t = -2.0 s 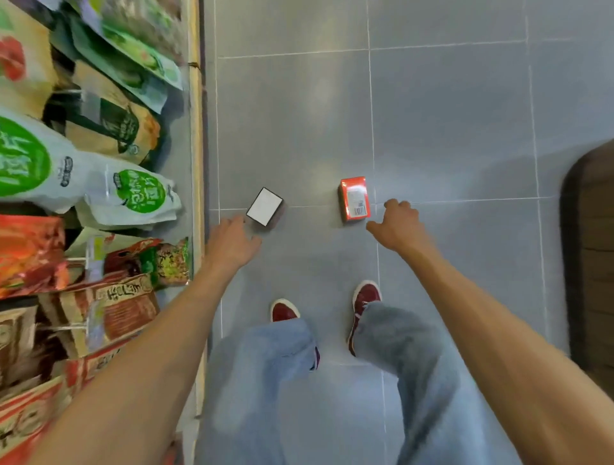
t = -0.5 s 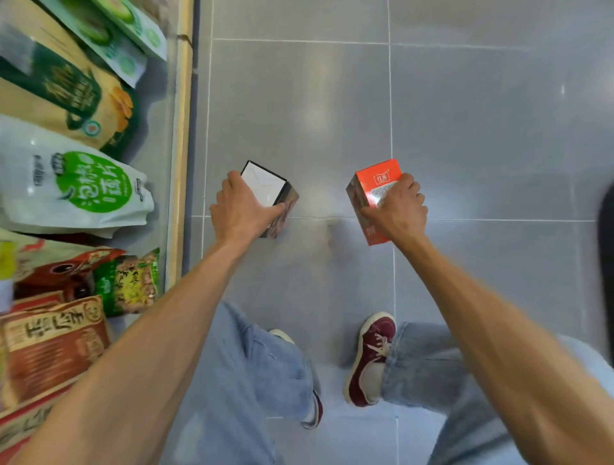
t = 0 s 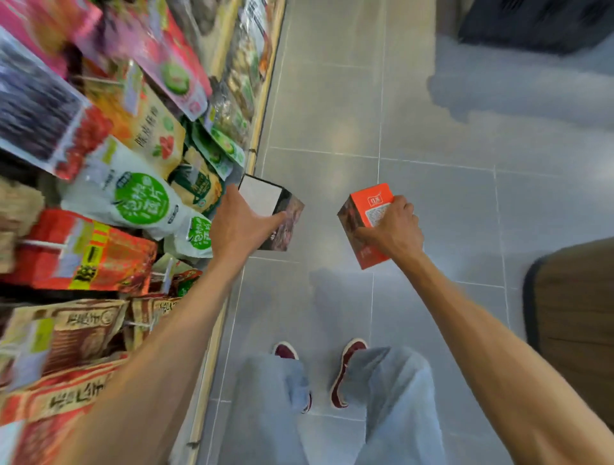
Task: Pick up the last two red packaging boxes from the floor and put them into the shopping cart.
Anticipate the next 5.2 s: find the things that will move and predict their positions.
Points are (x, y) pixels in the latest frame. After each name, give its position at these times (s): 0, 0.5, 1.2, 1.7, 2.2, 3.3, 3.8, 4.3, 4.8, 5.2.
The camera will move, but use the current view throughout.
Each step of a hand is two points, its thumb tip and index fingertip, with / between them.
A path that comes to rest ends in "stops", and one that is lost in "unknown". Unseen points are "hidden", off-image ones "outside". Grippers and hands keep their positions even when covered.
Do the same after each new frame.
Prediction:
black snack box with white end: (271, 213) (207, 273) outside hidden hidden hidden hidden hidden hidden hidden
red snack box: (369, 225) (364, 214) outside outside hidden hidden hidden hidden hidden hidden
left hand: (289, 210)/(239, 190) (244, 257)/(139, 244) outside unknown
right hand: (354, 225)/(392, 205) (353, 218)/(391, 160) outside unknown

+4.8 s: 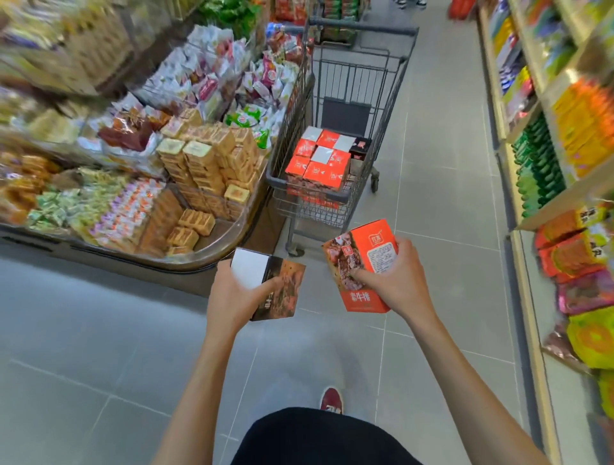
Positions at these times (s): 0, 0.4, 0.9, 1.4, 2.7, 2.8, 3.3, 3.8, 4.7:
black snack box with white end: (268, 284) (265, 196) (272, 131) (292, 134) (293, 178) (294, 179) (296, 159) stops
red snack box: (362, 266) (347, 197) (338, 139) (356, 118) (339, 122) (338, 123) (334, 126) (323, 108) (323, 124)
left hand: (282, 279)/(243, 260) (279, 195)/(247, 184) (285, 132)/(262, 129) (306, 130)/(277, 143) (305, 185)/(282, 181) (304, 185)/(283, 181) (297, 146)/(293, 146) (310, 111)/(312, 97) (312, 124)/(317, 114)
right hand: (350, 269)/(384, 239) (339, 200)/(367, 176) (329, 140)/(356, 122) (350, 119)/(370, 107) (332, 124)/(351, 114) (331, 126)/(351, 116) (329, 128)/(348, 118) (320, 111)/(335, 102) (324, 132)/(338, 121)

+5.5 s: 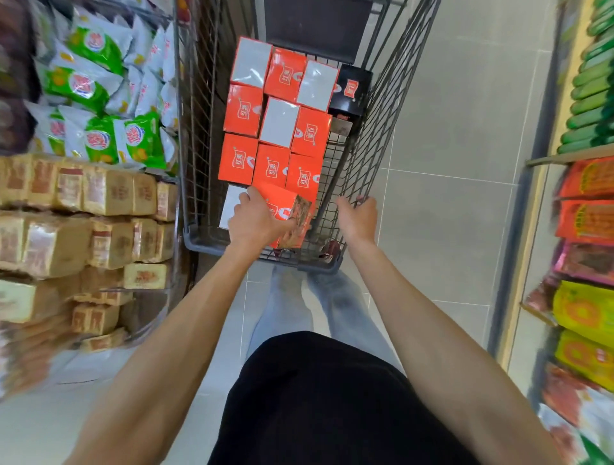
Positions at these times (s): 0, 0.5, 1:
right hand: (338, 198)/(352, 200) (347, 196)/(355, 198) (354, 193)/(351, 198)

